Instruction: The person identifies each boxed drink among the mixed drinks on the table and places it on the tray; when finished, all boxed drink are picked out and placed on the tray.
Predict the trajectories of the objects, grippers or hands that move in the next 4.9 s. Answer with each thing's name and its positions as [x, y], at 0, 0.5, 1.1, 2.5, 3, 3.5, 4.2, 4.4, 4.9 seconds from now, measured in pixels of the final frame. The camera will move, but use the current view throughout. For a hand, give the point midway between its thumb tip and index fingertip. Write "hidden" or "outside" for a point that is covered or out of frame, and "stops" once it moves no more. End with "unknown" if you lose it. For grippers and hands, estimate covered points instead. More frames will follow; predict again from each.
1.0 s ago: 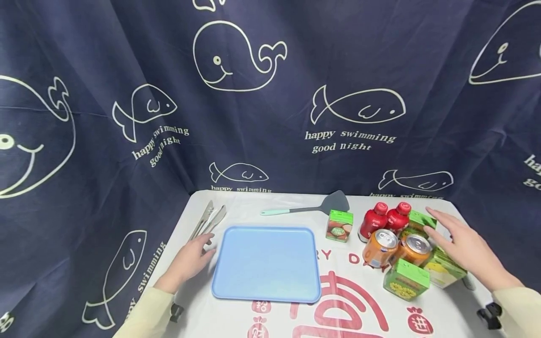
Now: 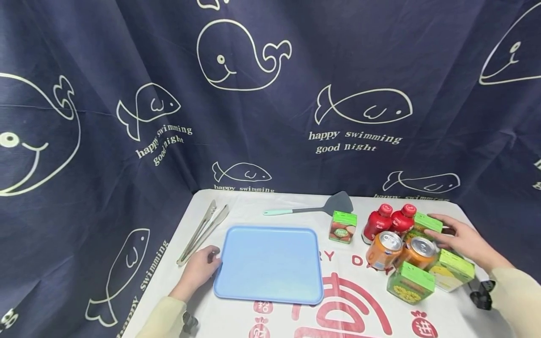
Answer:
green chrysanthemum tea carton: [425, 227] [425, 228] [426, 227] [432, 228] [436, 219] [437, 203] [420, 187] [411, 184] [386, 182]
right hand: [433, 226] [433, 228] [434, 229] [445, 225] [449, 213] [450, 199] [436, 182] [426, 178] [401, 175]

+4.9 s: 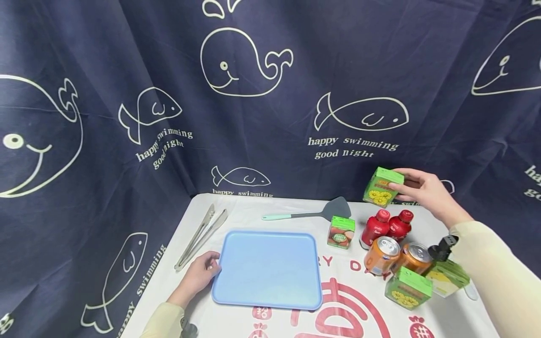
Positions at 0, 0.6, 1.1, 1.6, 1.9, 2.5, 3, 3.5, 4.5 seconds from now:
green chrysanthemum tea carton: [384, 187] [364, 189] [345, 194] [327, 197] [315, 202] [290, 215] [271, 226] [256, 234] [250, 235]
right hand: [398, 181] [375, 183] [356, 187] [336, 191] [323, 195] [296, 208] [277, 219] [261, 228] [255, 226]

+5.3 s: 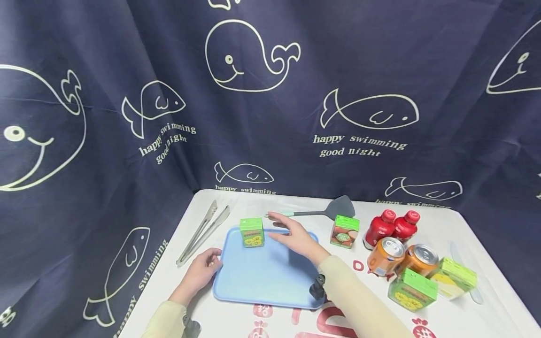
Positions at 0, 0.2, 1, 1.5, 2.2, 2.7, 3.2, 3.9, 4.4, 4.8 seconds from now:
right hand: [273, 224] [281, 227] [325, 238] [354, 239] [400, 248] [429, 255] [456, 261] [466, 270] [463, 274] [464, 276]

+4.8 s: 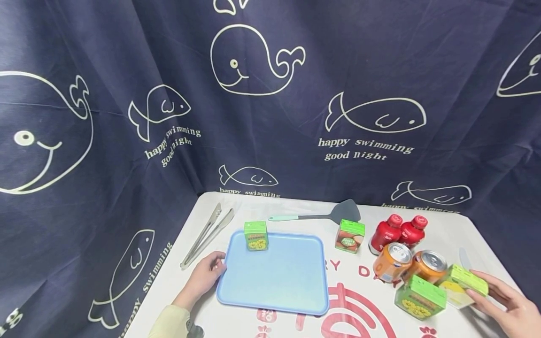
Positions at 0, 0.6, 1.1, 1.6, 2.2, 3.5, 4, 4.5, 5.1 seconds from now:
pale green, yellow and white drink carton: [464, 286] [464, 286] [468, 284] [474, 279] [478, 273] [481, 258] [473, 254] [449, 251] [421, 243]
right hand: [474, 283] [474, 283] [482, 280] [492, 273] [501, 264] [500, 246] [494, 242] [466, 239] [441, 232]

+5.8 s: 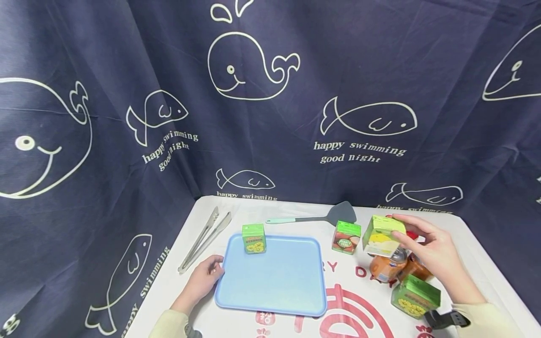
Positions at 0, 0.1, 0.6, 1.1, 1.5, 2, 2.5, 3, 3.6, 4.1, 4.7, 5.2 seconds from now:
pale green, yellow and white drink carton: [384, 237] [380, 237] [363, 240] [342, 242] [326, 246] [303, 252] [288, 258] [271, 262] [257, 264] [251, 265] [248, 265] [246, 267]
right hand: [399, 228] [395, 228] [377, 231] [357, 232] [338, 236] [313, 242] [296, 247] [279, 253] [264, 255] [258, 256] [254, 256] [253, 257]

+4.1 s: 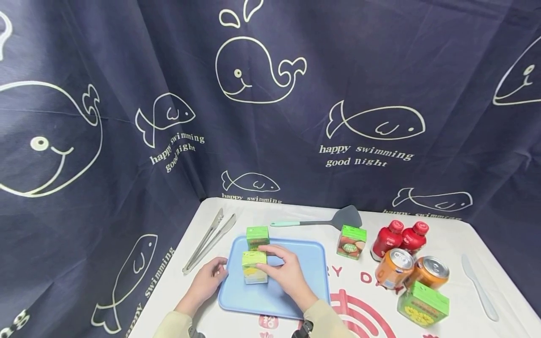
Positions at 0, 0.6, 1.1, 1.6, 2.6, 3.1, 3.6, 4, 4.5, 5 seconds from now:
right hand: [262, 258] [258, 258] [257, 259] [269, 257] [375, 266] [426, 278] [444, 292] [440, 298] [437, 302] [438, 302]

